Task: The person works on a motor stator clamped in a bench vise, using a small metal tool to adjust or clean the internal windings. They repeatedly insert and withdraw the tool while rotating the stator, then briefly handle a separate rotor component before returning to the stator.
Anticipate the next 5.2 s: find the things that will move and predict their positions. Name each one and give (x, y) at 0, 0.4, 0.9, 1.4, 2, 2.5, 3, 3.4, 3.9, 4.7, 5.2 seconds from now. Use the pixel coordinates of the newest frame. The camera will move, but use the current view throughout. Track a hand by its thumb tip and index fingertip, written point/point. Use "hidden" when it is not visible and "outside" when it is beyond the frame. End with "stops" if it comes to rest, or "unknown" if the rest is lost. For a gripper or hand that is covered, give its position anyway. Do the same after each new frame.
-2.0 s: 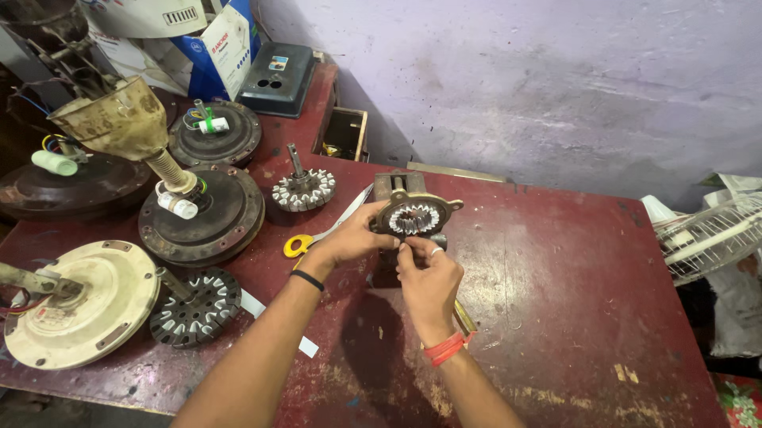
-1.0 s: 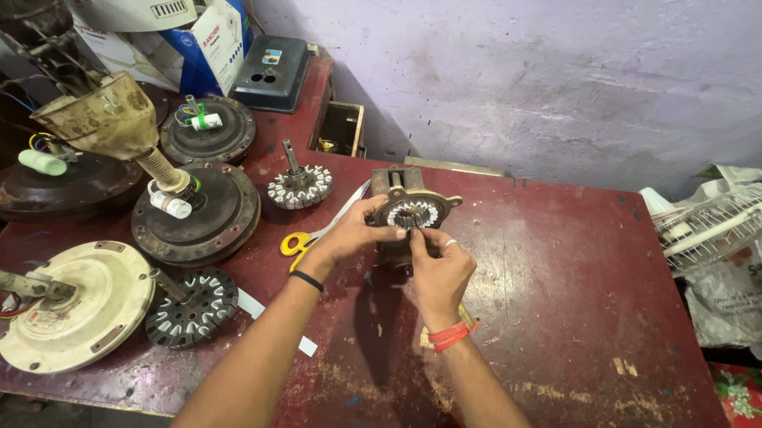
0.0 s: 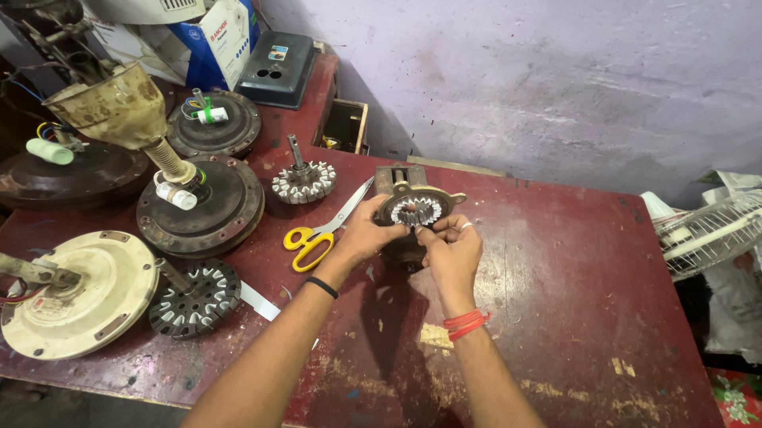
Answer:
left hand: (405, 231)/(407, 210) (400, 239)/(364, 215) (411, 247)/(406, 253) (401, 240)/(402, 241) (396, 266)/(399, 266) (410, 228)/(405, 205) (411, 243)/(404, 219) (405, 243)/(403, 215) (403, 245)/(401, 211) (410, 242)/(408, 225) (406, 241)/(405, 225)
right hand: (421, 227)/(434, 226) (418, 229)/(469, 193) (419, 239)/(408, 197) (416, 235)/(409, 202) (418, 232)/(412, 198) (418, 235)/(418, 205) (422, 248)/(421, 220) (424, 247)/(415, 222) (421, 239)/(417, 218) (420, 241)/(415, 220) (415, 243)/(413, 220)

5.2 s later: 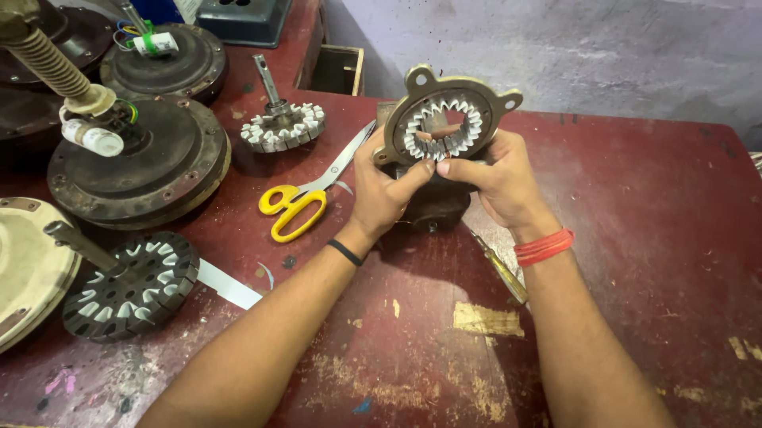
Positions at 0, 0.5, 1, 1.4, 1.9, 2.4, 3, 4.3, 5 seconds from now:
left hand: (429, 163)/(426, 140) (427, 165)/(419, 120) (427, 162)/(425, 128) (426, 163)/(424, 121) (427, 163)/(425, 128) (428, 168)/(426, 126) (429, 151)/(424, 123) (441, 161)/(425, 103) (446, 164)/(438, 129)
right hand: (442, 168)/(438, 135) (444, 165)/(443, 133) (444, 165)/(431, 134) (453, 160)/(437, 133) (443, 157)/(435, 136) (446, 162)/(439, 141) (446, 151)/(437, 125) (440, 221)/(429, 194) (443, 276)/(432, 258)

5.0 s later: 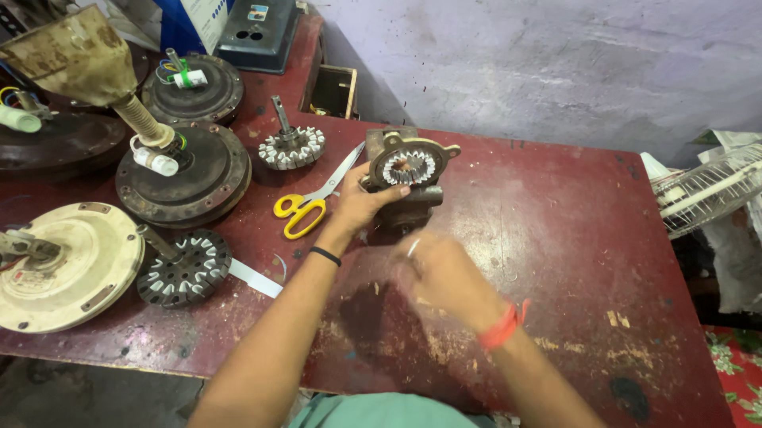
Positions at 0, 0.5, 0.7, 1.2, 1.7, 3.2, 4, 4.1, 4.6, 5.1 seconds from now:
left hand: (409, 192)/(406, 165) (386, 219)/(371, 211) (380, 230)/(392, 226) (382, 197)/(398, 203) (399, 214)/(405, 233) (399, 181)/(396, 188) (394, 179)/(399, 198) (394, 179)/(399, 198) (398, 177)/(396, 194) (399, 180)/(403, 193)
right hand: (401, 267)/(395, 256) (398, 211)/(392, 197) (395, 211)/(392, 200) (401, 204)/(399, 191) (399, 207)/(391, 183) (419, 183)/(422, 182) (417, 184)/(430, 184) (430, 184)/(450, 173) (424, 191)/(407, 165) (419, 186)/(405, 162)

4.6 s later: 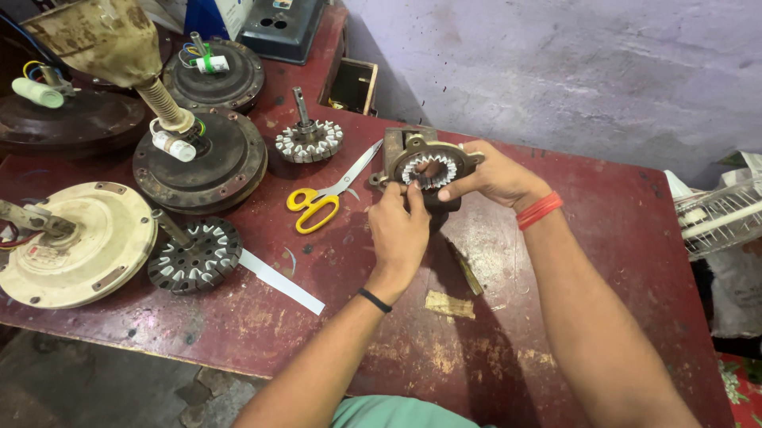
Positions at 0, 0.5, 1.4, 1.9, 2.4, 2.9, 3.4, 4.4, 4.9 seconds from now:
left hand: (418, 183)/(414, 200) (419, 186)/(421, 200) (430, 183)/(420, 195) (430, 191)/(425, 185) (432, 193)/(427, 195) (429, 195)/(422, 196) (425, 202)/(426, 188) (430, 206)/(436, 189) (421, 208)/(423, 190)
right hand: (443, 199)/(427, 172) (437, 193)/(425, 167) (435, 197)/(423, 153) (440, 201)/(425, 155) (440, 201)/(427, 162) (437, 197)/(426, 157) (433, 187)/(431, 158) (444, 199)/(428, 170) (436, 194)/(428, 158)

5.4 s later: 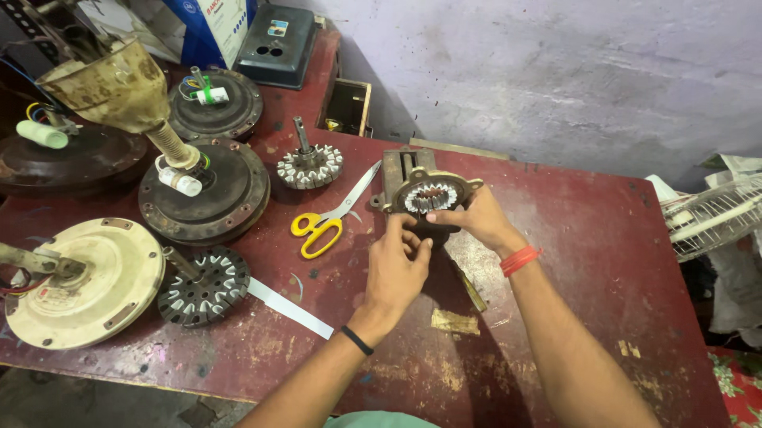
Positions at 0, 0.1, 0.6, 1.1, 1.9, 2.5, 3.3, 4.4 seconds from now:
thin copper wire: hidden hidden (422, 227) (417, 238) hidden hidden (442, 271) hidden
left hand: (429, 240)/(415, 221) (428, 242)/(413, 225) (425, 252)/(420, 236) (416, 266)/(413, 245) (429, 214)/(424, 186) (424, 216)/(419, 185) (429, 219)/(428, 191) (425, 216)/(422, 194)
right hand: (431, 219)/(426, 182) (432, 219)/(426, 184) (431, 225)/(427, 183) (436, 223)/(425, 184) (435, 216)/(433, 186) (447, 217)/(459, 193) (440, 360)/(439, 368) (417, 247)/(421, 240)

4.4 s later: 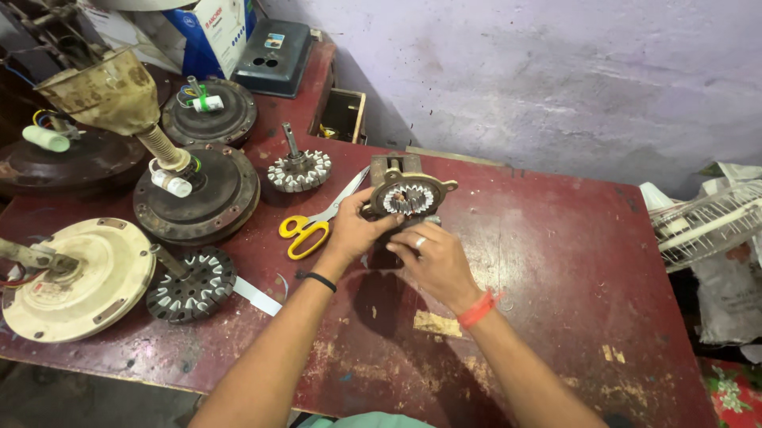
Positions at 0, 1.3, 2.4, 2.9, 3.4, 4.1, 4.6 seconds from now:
small yellow-handled screwdriver: (454, 291) (454, 291) (454, 291) (443, 281) (462, 135) (391, 158) (389, 158)
left hand: (402, 218)/(400, 197) (409, 225)/(402, 248) (404, 221)/(392, 248) (406, 215)/(391, 191) (406, 219)/(399, 198) stops
right hand: (391, 248)/(395, 241) (425, 186)/(418, 189) (407, 186)/(398, 188) (443, 293)/(459, 296) (470, 146)/(464, 137) (389, 161)/(395, 173) (383, 158)/(391, 168)

